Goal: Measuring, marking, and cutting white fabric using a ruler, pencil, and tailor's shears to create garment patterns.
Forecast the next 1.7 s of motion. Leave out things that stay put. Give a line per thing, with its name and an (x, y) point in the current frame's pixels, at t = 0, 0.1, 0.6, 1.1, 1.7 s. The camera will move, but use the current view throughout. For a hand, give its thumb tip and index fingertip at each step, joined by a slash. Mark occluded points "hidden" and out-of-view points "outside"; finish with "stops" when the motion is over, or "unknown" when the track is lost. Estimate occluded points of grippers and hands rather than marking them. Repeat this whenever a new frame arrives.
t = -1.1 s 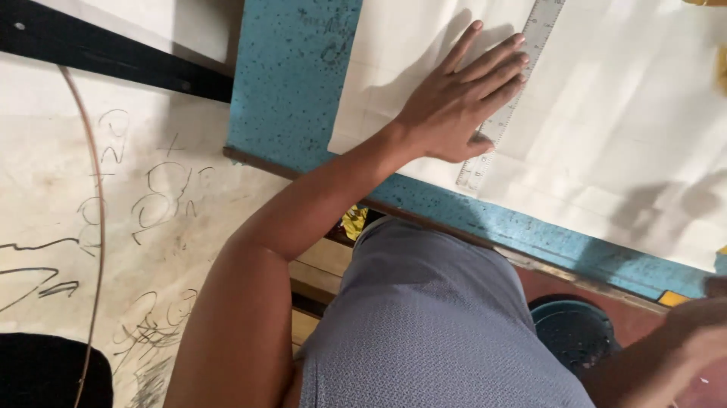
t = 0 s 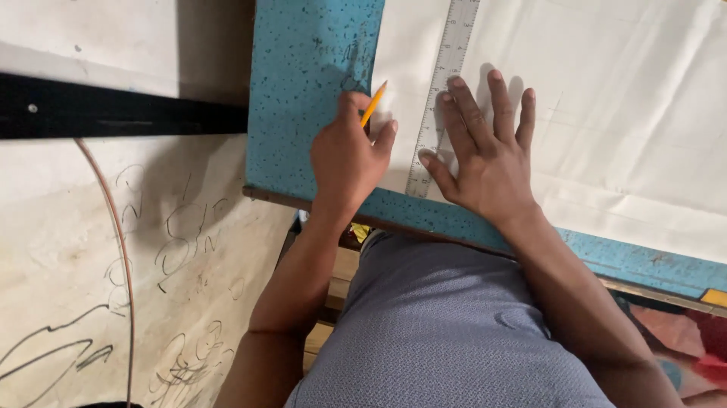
metal ruler: (443, 86) (442, 84) (473, 46) stops
yellow pencil: (370, 109) (364, 112) (381, 123) (420, 155) (400, 102)
white fabric: (568, 113) (567, 114) (568, 116) (591, 115) (593, 122)
left hand: (393, 122)/(370, 110) (394, 130)/(366, 105) (407, 135)/(394, 112) (436, 156)/(434, 135) (395, 129)/(391, 76)
right hand: (420, 155)/(444, 96) (419, 153)/(445, 95) (419, 149)/(447, 94) (423, 162)/(426, 98) (439, 158)/(439, 105)

